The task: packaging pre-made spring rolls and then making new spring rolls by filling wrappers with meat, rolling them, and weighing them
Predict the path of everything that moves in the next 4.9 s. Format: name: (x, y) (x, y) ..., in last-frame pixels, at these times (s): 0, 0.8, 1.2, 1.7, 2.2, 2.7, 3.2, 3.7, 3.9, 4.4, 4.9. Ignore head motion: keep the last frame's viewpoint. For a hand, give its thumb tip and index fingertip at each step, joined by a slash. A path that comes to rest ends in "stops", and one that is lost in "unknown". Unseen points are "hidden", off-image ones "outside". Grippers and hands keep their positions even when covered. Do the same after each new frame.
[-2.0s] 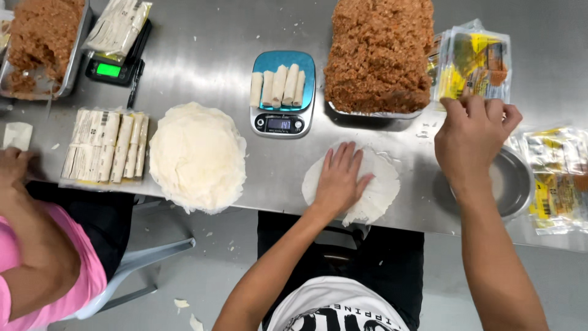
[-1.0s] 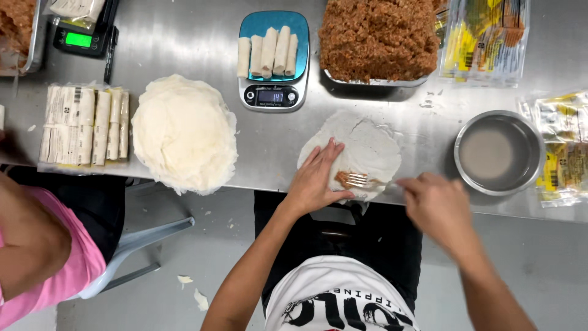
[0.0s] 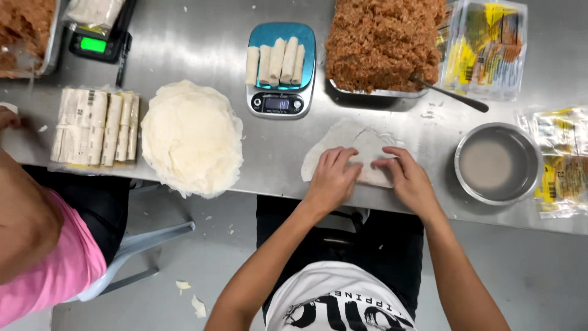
thin white spring roll wrapper: (355, 158) (350, 156) (353, 150) (355, 159) (352, 157) (355, 159) (354, 157) (356, 155) (358, 147) (360, 143) (358, 159)
left hand: (358, 174)/(359, 174) (351, 183)/(358, 174) (346, 182)/(357, 167) (348, 183)/(359, 175) (346, 180)/(358, 172) (345, 181)/(355, 173) (341, 178)/(355, 165) (343, 169)/(342, 163) (350, 158)/(349, 157) (352, 152)/(357, 142) (348, 172)/(357, 160)
right hand: (391, 162)/(383, 149) (372, 183)/(361, 173) (350, 190)/(352, 174) (365, 160)/(365, 142) (348, 146)/(351, 133) (318, 96)/(317, 78) (468, 46)/(469, 26) (362, 181)/(362, 166) (362, 167)/(360, 160) (366, 157)/(368, 148) (426, 170)/(448, 153)

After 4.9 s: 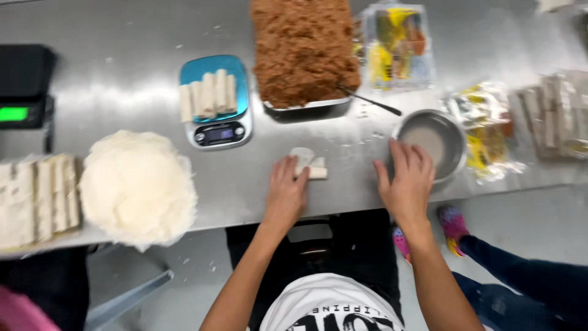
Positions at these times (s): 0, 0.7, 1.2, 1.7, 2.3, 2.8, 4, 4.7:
thin white spring roll wrapper: (309, 168) (312, 173) (312, 161) (307, 146) (186, 100) hidden hidden hidden
thin white spring roll wrapper: hidden hidden hidden hidden hidden (111, 188) (311, 225) (302, 169)
left hand: (302, 183)/(308, 170) (305, 176)/(305, 170) (304, 169)/(308, 161) (300, 162)/(303, 151) (190, 102)/(186, 97) (50, 186)/(59, 183) (307, 217)/(307, 192) (313, 179)/(306, 159)
right hand: (371, 165)/(385, 145) (308, 165)/(303, 149) (323, 172)/(316, 166) (310, 149)/(307, 144) (304, 171)/(298, 162) (303, 170)/(296, 164) (313, 200)/(302, 179) (370, 106)/(366, 93)

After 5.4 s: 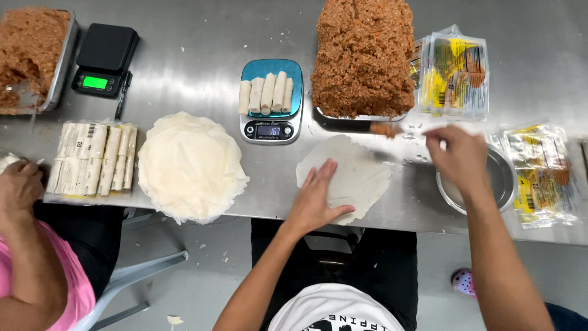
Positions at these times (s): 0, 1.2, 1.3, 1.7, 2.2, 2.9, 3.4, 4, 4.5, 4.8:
metal fork: (412, 134) (419, 119) stops
thin white spring roll wrapper: (344, 178) (343, 169) (344, 162) (342, 160) (334, 159) (345, 181) (350, 172) (349, 180) (342, 184) (341, 187)
left hand: (355, 209)/(336, 160) (342, 204)/(335, 172) (335, 178)/(329, 157) (332, 187)/(335, 183) (334, 183)/(339, 173) (333, 209)/(343, 198) (343, 183)/(344, 180) (335, 194)/(345, 186) (336, 198)/(344, 186) (335, 192)/(341, 185)
right hand: (431, 139)/(421, 136) (354, 199)/(356, 195) (362, 170)/(361, 166) (367, 193)/(361, 182) (361, 178)/(351, 168) (352, 211)/(352, 195) (351, 190)/(353, 187) (359, 203)/(357, 193) (344, 200)/(347, 171) (351, 190)/(348, 175)

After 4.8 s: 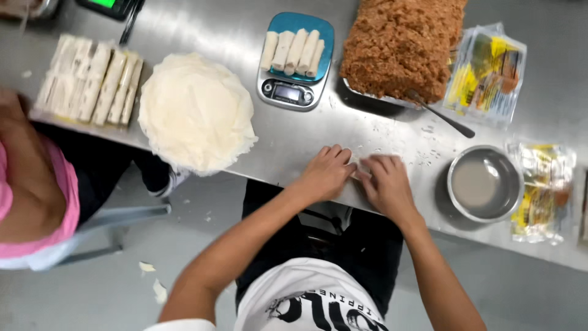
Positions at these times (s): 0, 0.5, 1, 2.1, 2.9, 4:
metal fork: (441, 115) (441, 115) (441, 115) (441, 115) (439, 113) (384, 183)
thin white spring roll wrapper: (355, 169) (356, 155) (359, 163) (305, 47) stops
thin white spring roll wrapper: hidden hidden hidden (345, 181) (349, 164) (348, 164)
left hand: (344, 174)/(351, 168) (344, 159)/(350, 154) (351, 154)/(354, 148) (337, 166)/(337, 158) (363, 168)/(371, 148) (345, 205)/(337, 146)
right hand: (360, 175)/(360, 160) (370, 169)/(366, 161) (367, 153)/(359, 157) (351, 187)/(362, 150) (440, 121)/(442, 110) (403, 206)/(395, 198)

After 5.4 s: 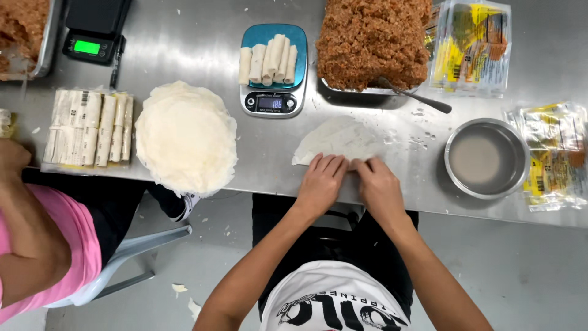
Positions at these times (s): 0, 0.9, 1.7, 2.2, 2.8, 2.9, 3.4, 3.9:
thin white spring roll wrapper: (338, 145) (342, 145) (336, 165) (341, 157) (333, 164) (335, 166) (340, 169) (339, 158)
left hand: (339, 172)/(346, 162) (335, 172)/(352, 156) (332, 189)/(333, 180) (339, 158)/(334, 159) (329, 180)/(334, 170) (330, 181)/(334, 173) (332, 177)/(335, 174) (329, 159)/(334, 155)
right hand: (365, 171)/(353, 159) (357, 169)/(349, 166) (352, 193)/(352, 180) (349, 158)/(348, 155) (372, 153)/(400, 131) (354, 154)/(368, 129) (340, 179)/(341, 154) (348, 169)/(344, 159)

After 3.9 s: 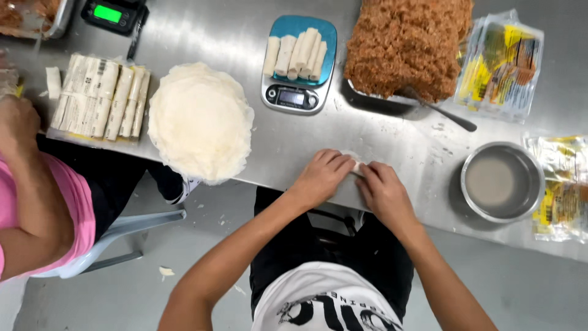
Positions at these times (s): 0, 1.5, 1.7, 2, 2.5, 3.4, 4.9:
metal fork: (439, 110) (439, 110) (439, 110) (439, 110) (439, 110) (417, 123) (400, 200)
thin white spring roll wrapper: (356, 165) (274, 52) stops
thin white spring roll wrapper: hidden (200, 126) (180, 132) (355, 200) (357, 164) stops
left hand: (345, 164)/(350, 161) (219, 137)/(217, 133) (173, 122)/(176, 121) (344, 191)/(340, 173) (341, 187)/(353, 177) (361, 197)/(350, 151) (335, 191)/(334, 186)
right hand: (362, 176)/(360, 166) (354, 178)/(348, 169) (347, 185)/(342, 173) (355, 185)/(353, 168) (431, 159)/(423, 148) (434, 136)/(430, 132) (421, 210)/(416, 203)

